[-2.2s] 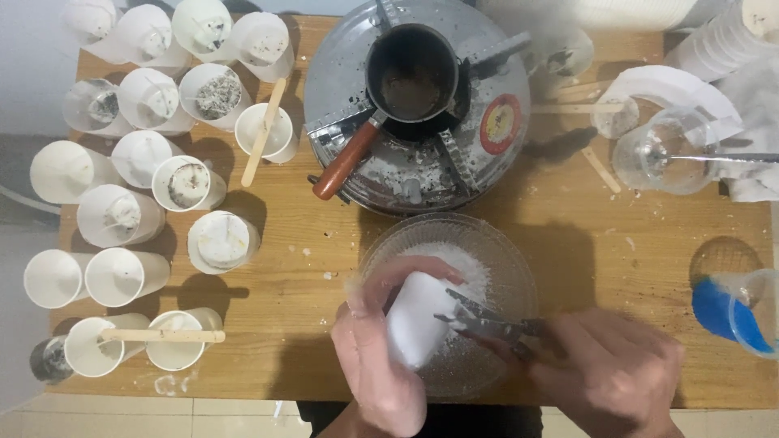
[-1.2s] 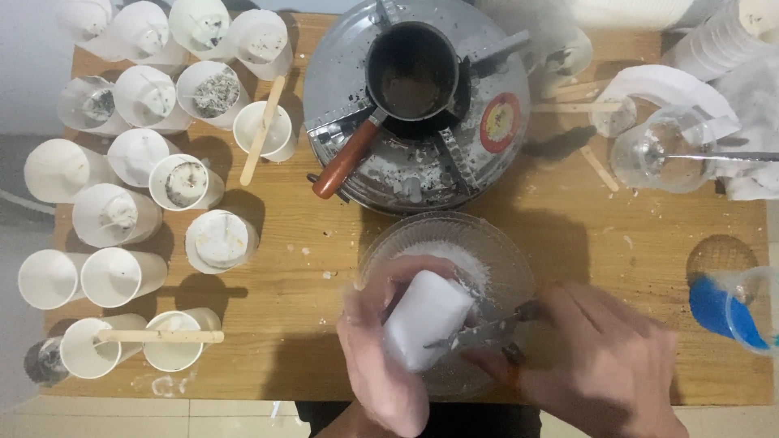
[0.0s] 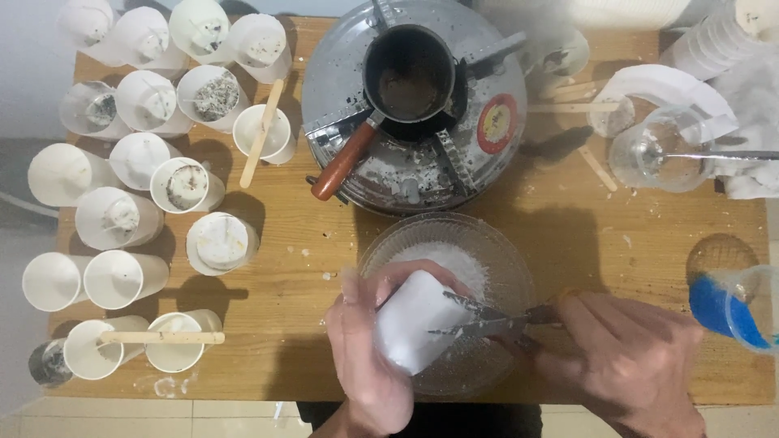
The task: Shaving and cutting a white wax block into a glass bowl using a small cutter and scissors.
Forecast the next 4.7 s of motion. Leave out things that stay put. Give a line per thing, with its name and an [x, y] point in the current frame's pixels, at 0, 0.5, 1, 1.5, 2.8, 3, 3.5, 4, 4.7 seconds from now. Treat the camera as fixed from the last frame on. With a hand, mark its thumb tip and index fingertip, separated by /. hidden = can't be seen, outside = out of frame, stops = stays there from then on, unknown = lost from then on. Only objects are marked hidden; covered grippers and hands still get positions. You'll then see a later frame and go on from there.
white wax block: [417, 321] [415, 318] [407, 314] [419, 319] [419, 315] [428, 319] [434, 318] [427, 310] [427, 310]
orange-handled scissors: [504, 324] [506, 322] [511, 320] [502, 326] [514, 314] [517, 321] [509, 312] [511, 304] [505, 313]
left hand: [345, 280]/[447, 288] [344, 288]/[416, 282] [332, 265]/[447, 283] [339, 272]/[449, 286] [373, 295]/[381, 274] [352, 267]/[454, 284] [362, 265]/[457, 282] [356, 260]/[448, 271] [361, 285]/[390, 264]
right hand: [554, 320]/[575, 341] [571, 321]/[577, 339] [577, 316]/[586, 348] [477, 338]/[548, 316] [548, 307]/[583, 336] [490, 327]/[571, 308] [485, 316]/[572, 312] [573, 297]/[588, 325] [473, 326]/[560, 299]

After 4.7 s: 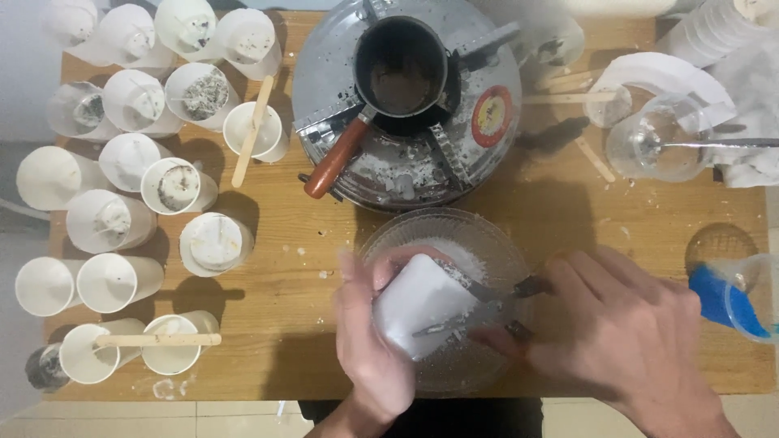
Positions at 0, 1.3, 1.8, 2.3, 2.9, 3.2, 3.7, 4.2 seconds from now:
white wax block: [421, 307] [409, 305] [408, 304] [422, 296] [442, 298] [449, 290] [440, 295] [431, 294]
orange-handled scissors: [499, 308] [509, 299] [516, 297] [521, 313] [514, 299] stops
left hand: [354, 284]/[383, 261] [338, 261]/[417, 257] [341, 268]/[391, 251] [353, 257]/[430, 248] [380, 268]/[437, 259] [397, 260]/[454, 245] [374, 256]/[443, 255] [366, 256]/[433, 253]
right hand: [467, 322]/[555, 293] [577, 299]/[584, 317] [592, 288]/[594, 321] [491, 322]/[558, 307] [480, 317]/[564, 291] [488, 303]/[576, 288] [473, 309]/[573, 321] [503, 295]/[582, 314]

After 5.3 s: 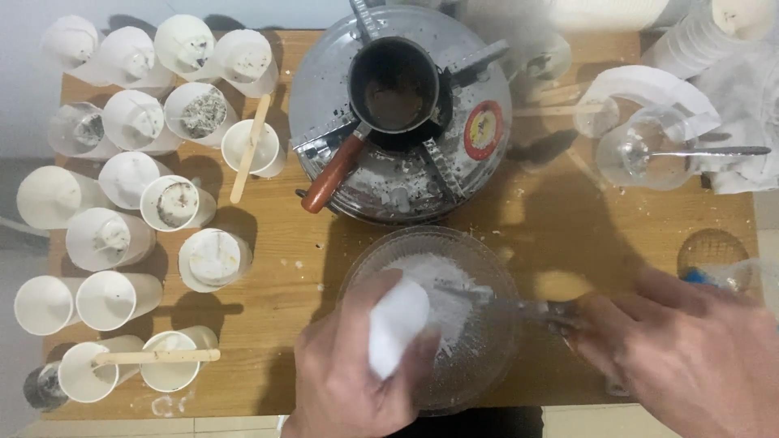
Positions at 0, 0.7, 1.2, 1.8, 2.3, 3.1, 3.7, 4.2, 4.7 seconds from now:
white wax block: [397, 324] [374, 318] [392, 302] [400, 283] [452, 295] [440, 298] [442, 294] [439, 289] [440, 283]
orange-handled scissors: [536, 311] [567, 315] [596, 300] [581, 292] [553, 297] [547, 292] [534, 307] [524, 309] [516, 307]
left hand: [434, 330]/[402, 281] [418, 310]/[369, 273] [445, 305]/[383, 251] [455, 302]/[404, 231] [503, 344]/[447, 248] [498, 334]/[437, 256] [497, 328]/[433, 246] [497, 318]/[432, 241] [498, 313]/[434, 236]
right hand: [578, 321]/[613, 330] [603, 339]/[651, 338] [606, 327]/[667, 312] [581, 321]/[597, 329] [564, 328]/[571, 329] [555, 329]/[573, 324] [543, 341]/[574, 342] [542, 348]/[568, 337] [534, 351]/[566, 319]

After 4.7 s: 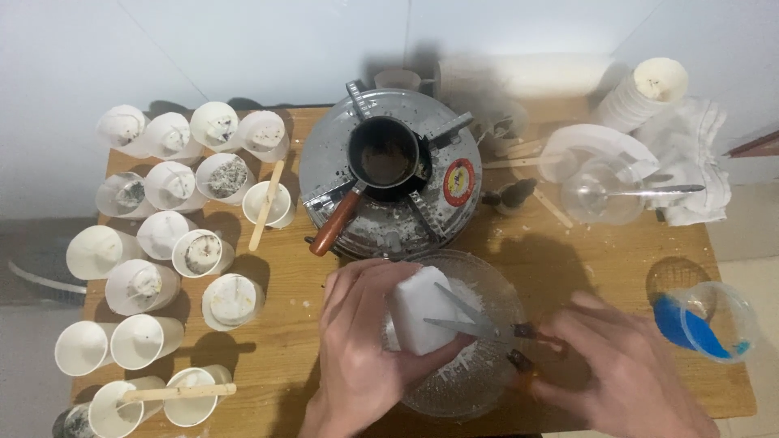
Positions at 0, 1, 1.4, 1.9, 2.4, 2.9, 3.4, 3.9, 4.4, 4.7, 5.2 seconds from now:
white wax block: [425, 310] [416, 294] [410, 298] [398, 288] [433, 300] [437, 311] [458, 319] [402, 255] [435, 260] [410, 292] [446, 309]
orange-handled scissors: [499, 335] [512, 330] [550, 320] [564, 337] [535, 322] [521, 310] [500, 317] [532, 325] [530, 325] [583, 329] [484, 328]
left hand: [474, 334]/[417, 272] [448, 324]/[396, 255] [442, 329]/[394, 258] [426, 331]/[407, 254] [452, 320]/[431, 260] [465, 335]/[452, 298] [489, 314]/[453, 288] [431, 255]/[392, 221] [456, 258]/[421, 229] [388, 252]/[427, 274] [415, 264]/[465, 296]
right hand: [518, 375]/[542, 343] [532, 367]/[567, 309] [573, 354]/[589, 326] [548, 382]/[578, 360] [520, 372]/[550, 325] [529, 333]/[546, 324] [512, 326]/[542, 320] [559, 348]/[616, 367] [551, 355]/[598, 354] [575, 375]/[627, 378] [500, 361]/[527, 344]

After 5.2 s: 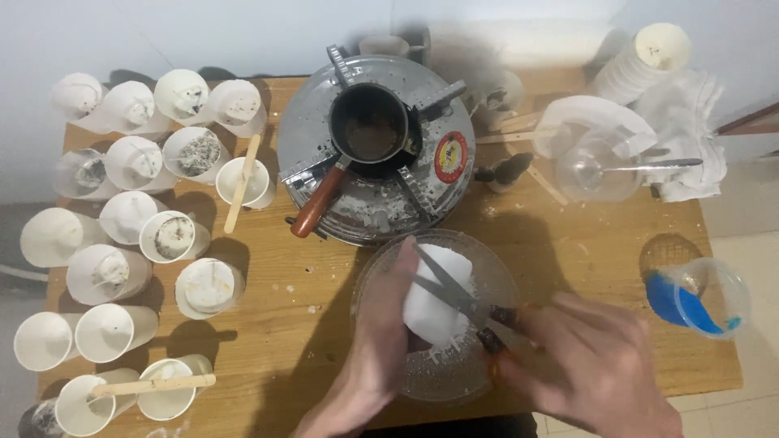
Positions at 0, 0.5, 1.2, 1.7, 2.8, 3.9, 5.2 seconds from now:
white wax block: [437, 294] [414, 285] [424, 281] [438, 299] [469, 339] [450, 362] [434, 236]
orange-handled scissors: [477, 313] [543, 319] [514, 320] [541, 311] [517, 243] [462, 276] [539, 203]
left hand: [403, 246]/[457, 280] [377, 238]/[423, 262] [468, 316]/[416, 229] [455, 327]/[426, 268] [476, 309]/[516, 295] [444, 338]/[500, 352] [467, 264]/[460, 206]
right hand: [493, 347]/[522, 329] [528, 350]/[567, 342] [513, 351]/[545, 339] [523, 350]/[559, 335] [506, 303]/[537, 268] [495, 312]/[519, 261] [550, 231]/[523, 237]

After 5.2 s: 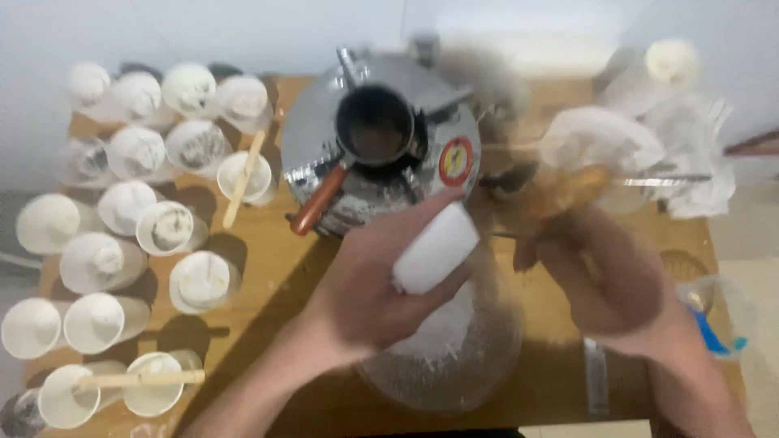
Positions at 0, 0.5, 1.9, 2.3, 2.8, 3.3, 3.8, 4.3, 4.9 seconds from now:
white wax block: [436, 248] [424, 271] [431, 300] [431, 297] [438, 313] [433, 294] [434, 301] [428, 295] [426, 299]
orange-handled scissors: [542, 221] [528, 257] [485, 278] [481, 289] [500, 263] [477, 305] [485, 281] [485, 287] [493, 265]
left hand: [468, 279]/[463, 220] [456, 284]/[442, 220] [457, 338]/[441, 276] [458, 337]/[440, 273] [465, 352]/[445, 286] [457, 327]/[436, 268] [461, 329]/[440, 272] [457, 334]/[435, 271] [452, 341]/[434, 281]
right hand: [553, 250]/[525, 255] [533, 265]/[535, 272] [493, 282]/[500, 282] [490, 296]/[505, 299] [514, 266]/[546, 302] [485, 290]/[483, 290] [493, 276]/[523, 303] [505, 296]/[508, 275] [510, 273]/[508, 276]

